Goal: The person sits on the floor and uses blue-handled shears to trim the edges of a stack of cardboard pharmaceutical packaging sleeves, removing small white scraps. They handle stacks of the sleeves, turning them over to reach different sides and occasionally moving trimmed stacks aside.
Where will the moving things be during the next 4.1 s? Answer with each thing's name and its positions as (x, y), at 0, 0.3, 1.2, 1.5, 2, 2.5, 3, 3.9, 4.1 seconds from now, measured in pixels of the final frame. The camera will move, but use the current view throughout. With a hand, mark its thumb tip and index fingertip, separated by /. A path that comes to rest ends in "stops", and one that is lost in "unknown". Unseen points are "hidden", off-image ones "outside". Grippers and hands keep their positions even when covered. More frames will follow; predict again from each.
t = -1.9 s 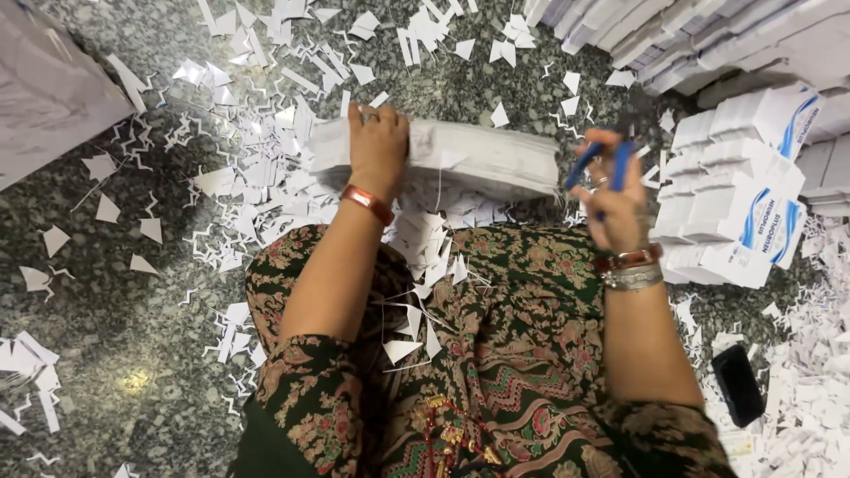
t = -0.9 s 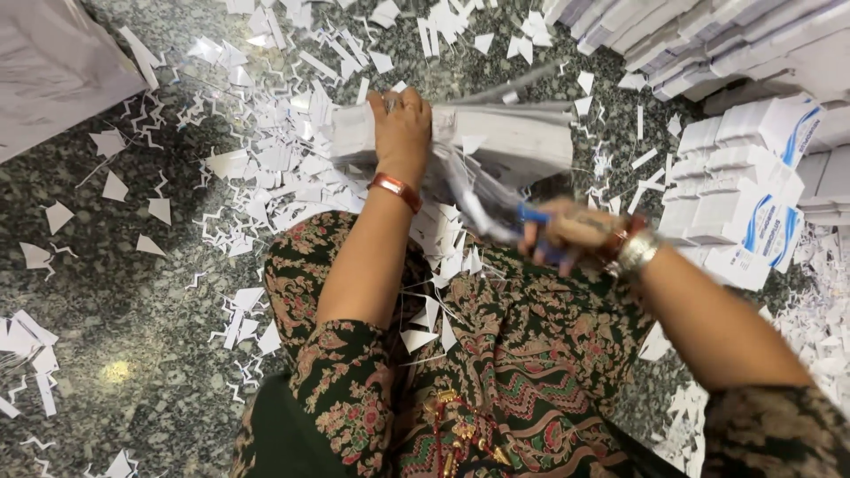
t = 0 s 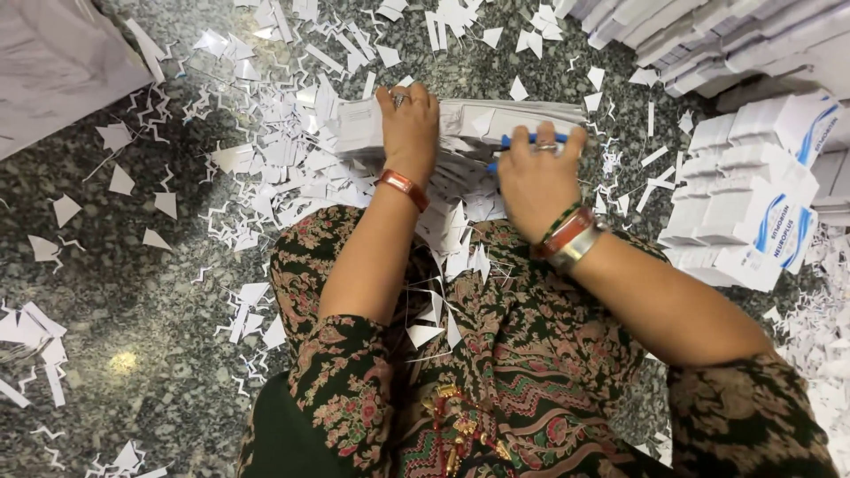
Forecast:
blue-handled shears: (513, 150) (490, 209) (478, 273) (478, 273) (478, 273) (473, 273) (524, 230) (501, 183) (496, 216)
right hand: (517, 176)/(516, 157) (506, 236)/(488, 229) (490, 248)/(496, 218) (464, 159)/(477, 158) (473, 144)/(480, 147) (467, 283)/(474, 244) (536, 259)/(516, 231) (530, 205)/(520, 186) (507, 236)/(495, 234)

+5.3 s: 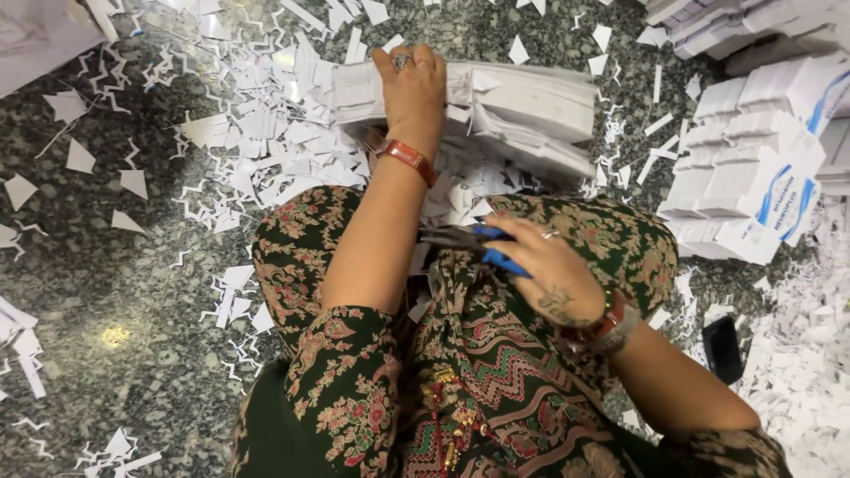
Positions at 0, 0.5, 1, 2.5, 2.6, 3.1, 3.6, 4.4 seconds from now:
blue-handled shears: (483, 244) (526, 136) (498, 184) (564, 45) (573, 9) (625, 80) (622, 39) (526, 99)
stack of white cardboard sleeves: (465, 105) (465, 103) (463, 99) (430, 96) (431, 89) (435, 96) (437, 90) (439, 88)
left hand: (425, 79)/(427, 50) (425, 79)/(425, 47) (426, 80)/(427, 53) (390, 70)/(389, 46) (390, 68)/(390, 46) (396, 60)/(395, 44) (397, 67)/(395, 52) (404, 62)/(403, 49)
right hand: (525, 253)/(496, 237) (552, 176)/(534, 138) (515, 222)/(506, 214) (557, 69)/(563, 60) (563, 42)/(570, 25) (595, 81)/(604, 67) (592, 66)/(604, 44) (553, 125)/(535, 100)

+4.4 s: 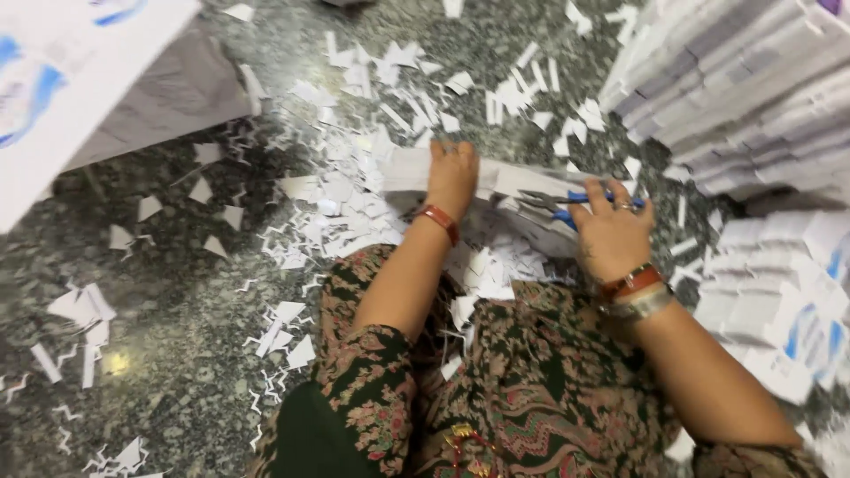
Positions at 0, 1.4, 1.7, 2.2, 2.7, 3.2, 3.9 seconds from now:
blue-handled shears: (563, 207) (520, 238) (528, 291) hidden hidden hidden hidden
stack of white cardboard sleeves: (491, 189) (502, 174) (504, 180) (502, 180) (498, 185) (500, 178) (502, 188)
right hand: (586, 229)/(572, 209) (531, 266)/(514, 245) (535, 321)/(515, 291) (500, 201)/(519, 166) (500, 210)/(520, 195) (511, 186)/(519, 188) (501, 206)/(512, 167)

